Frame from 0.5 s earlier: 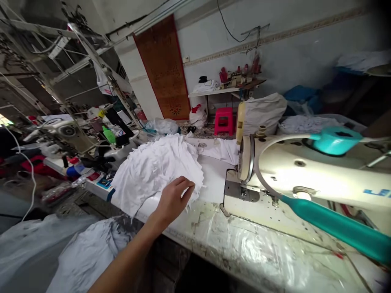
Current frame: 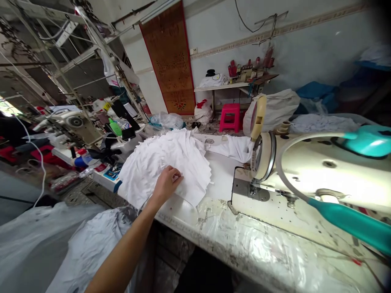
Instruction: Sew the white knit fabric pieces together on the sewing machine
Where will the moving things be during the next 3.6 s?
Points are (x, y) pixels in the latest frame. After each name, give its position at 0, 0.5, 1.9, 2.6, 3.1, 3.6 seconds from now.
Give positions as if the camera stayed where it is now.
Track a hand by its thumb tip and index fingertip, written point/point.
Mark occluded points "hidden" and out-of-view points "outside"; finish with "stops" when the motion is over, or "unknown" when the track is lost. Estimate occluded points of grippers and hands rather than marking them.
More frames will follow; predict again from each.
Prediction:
white knit fabric piece: hidden hidden outside (260, 251) (262, 239) (262, 233)
left hand: (182, 175)/(180, 177) (197, 172)/(196, 169) (252, 289)/(244, 292) (229, 197)/(222, 195) (235, 184)/(231, 181) (237, 178)/(234, 177)

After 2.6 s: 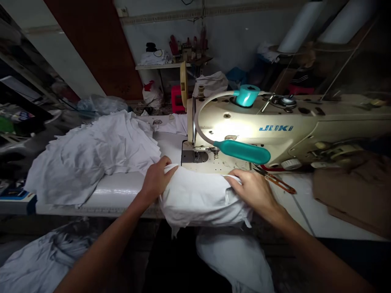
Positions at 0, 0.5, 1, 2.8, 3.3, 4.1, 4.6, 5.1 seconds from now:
white knit fabric piece: (203, 198) (206, 190) (206, 186) (200, 182) (186, 164) (186, 164) (205, 184) (196, 182)
left hand: (177, 166)/(171, 168) (182, 156)/(180, 154) (184, 150)/(182, 150) (160, 160)/(162, 154) (157, 157)/(158, 145) (139, 151)/(147, 140) (174, 186)/(172, 190) (166, 156)/(172, 148)

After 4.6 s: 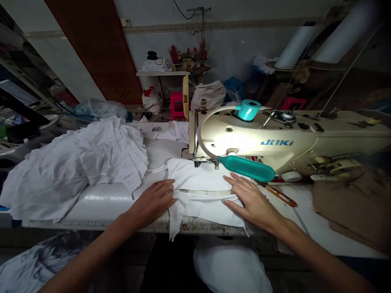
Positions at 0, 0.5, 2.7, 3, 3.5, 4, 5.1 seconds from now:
white knit fabric piece: (205, 195) (196, 195) (205, 196) stops
small white knit fabric piece: hidden hidden (235, 276) (245, 279) (240, 278) (210, 278) (185, 168)
left hand: (173, 199)/(171, 202) (165, 166)/(171, 158) outside outside (241, 269)/(235, 273) (215, 252)/(213, 261) (189, 178)/(190, 181)
right hand: (227, 201)/(232, 200) (202, 207)/(199, 186) outside outside (243, 266)/(240, 256) (215, 277)/(215, 267) (195, 167)/(197, 177)

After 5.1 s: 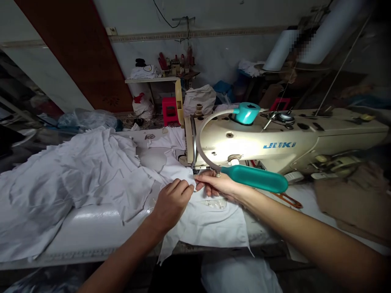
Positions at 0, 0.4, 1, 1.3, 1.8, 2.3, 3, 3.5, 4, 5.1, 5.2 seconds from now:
white knit fabric piece: (208, 216) (205, 216) (207, 214) (205, 215) (204, 217) (200, 213) (199, 211) (197, 206) (194, 204) (211, 208) (209, 209)
small white knit fabric piece: (183, 177) (184, 178) (186, 178) (184, 177) (184, 177) (185, 178) (186, 176) (184, 172) (180, 169) (183, 174) (179, 173)
left hand: (189, 188)/(191, 191) (189, 186)/(194, 187) (189, 187)/(195, 185) (190, 189)/(195, 188) (188, 190)/(193, 190) (187, 192)/(193, 189) (185, 177)/(192, 175) unknown
right hand: (194, 176)/(197, 185) (199, 175)/(200, 181) (199, 177)/(200, 181) (199, 177)/(200, 180) (199, 177)/(199, 180) (198, 208)/(195, 191) (198, 209)/(197, 191) (198, 200)/(198, 183) (197, 197)/(196, 180) (310, 202)/(307, 181) (308, 202)/(307, 180)

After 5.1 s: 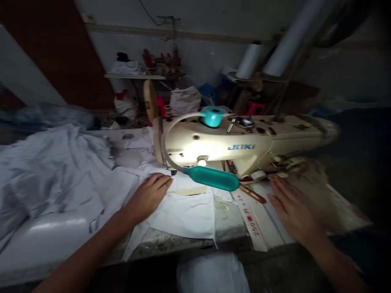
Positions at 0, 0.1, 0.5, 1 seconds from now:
white knit fabric piece: (182, 208) (181, 209) (179, 208) (171, 211)
right hand: (268, 196)/(267, 178) (267, 196)/(267, 177) (213, 200)/(207, 192) (174, 193)/(172, 178)

